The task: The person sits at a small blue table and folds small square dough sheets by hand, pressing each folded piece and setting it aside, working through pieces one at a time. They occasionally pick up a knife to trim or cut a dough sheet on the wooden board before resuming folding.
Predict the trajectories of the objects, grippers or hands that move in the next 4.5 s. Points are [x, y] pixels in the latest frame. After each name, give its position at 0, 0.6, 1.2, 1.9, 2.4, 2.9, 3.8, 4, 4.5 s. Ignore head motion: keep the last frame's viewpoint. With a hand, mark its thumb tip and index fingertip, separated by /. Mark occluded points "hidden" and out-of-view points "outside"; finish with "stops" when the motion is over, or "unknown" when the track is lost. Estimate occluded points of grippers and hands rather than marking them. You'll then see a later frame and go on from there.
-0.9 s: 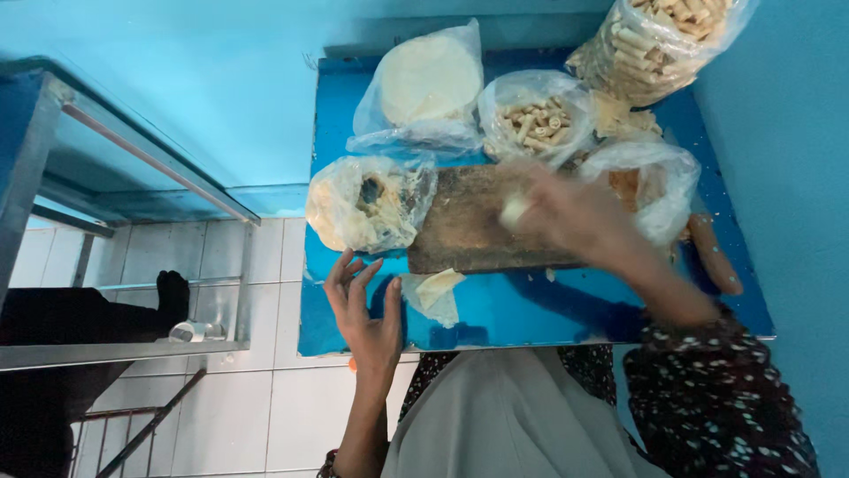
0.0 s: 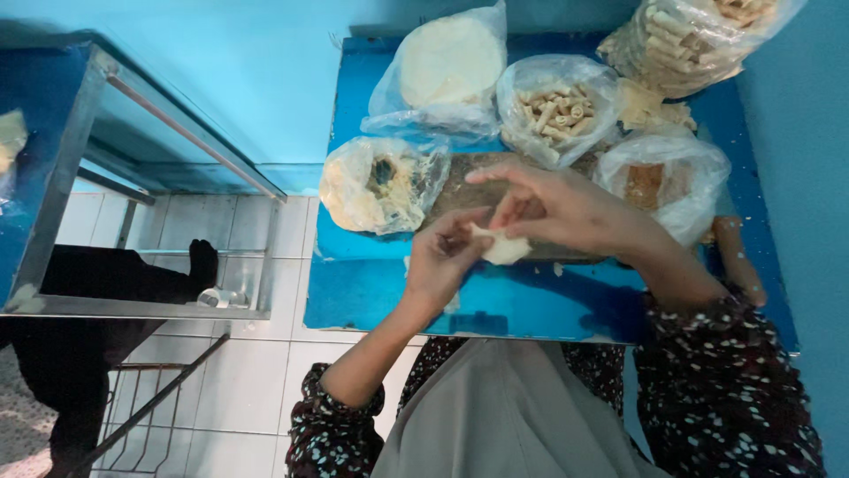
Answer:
small pale dough sheet: [503, 246] [472, 214] [451, 227] [460, 215] [464, 214] [460, 212] [441, 218] [447, 216] [465, 215]
left hand: [490, 241]/[486, 209] [501, 252]/[466, 220] [437, 263]/[426, 243] [488, 266]/[466, 228] [486, 263]/[468, 227] [486, 261]/[469, 226] [483, 263]/[468, 234] [484, 264]/[467, 233] [500, 266]/[491, 239]
right hand: [503, 231]/[475, 176] [538, 167]/[496, 137] [404, 183]/[399, 184] [512, 207]/[478, 190] [511, 200]/[485, 192] [483, 209]/[469, 191] [443, 195]/[430, 163] [456, 213]/[448, 184] [631, 193]/[636, 171]

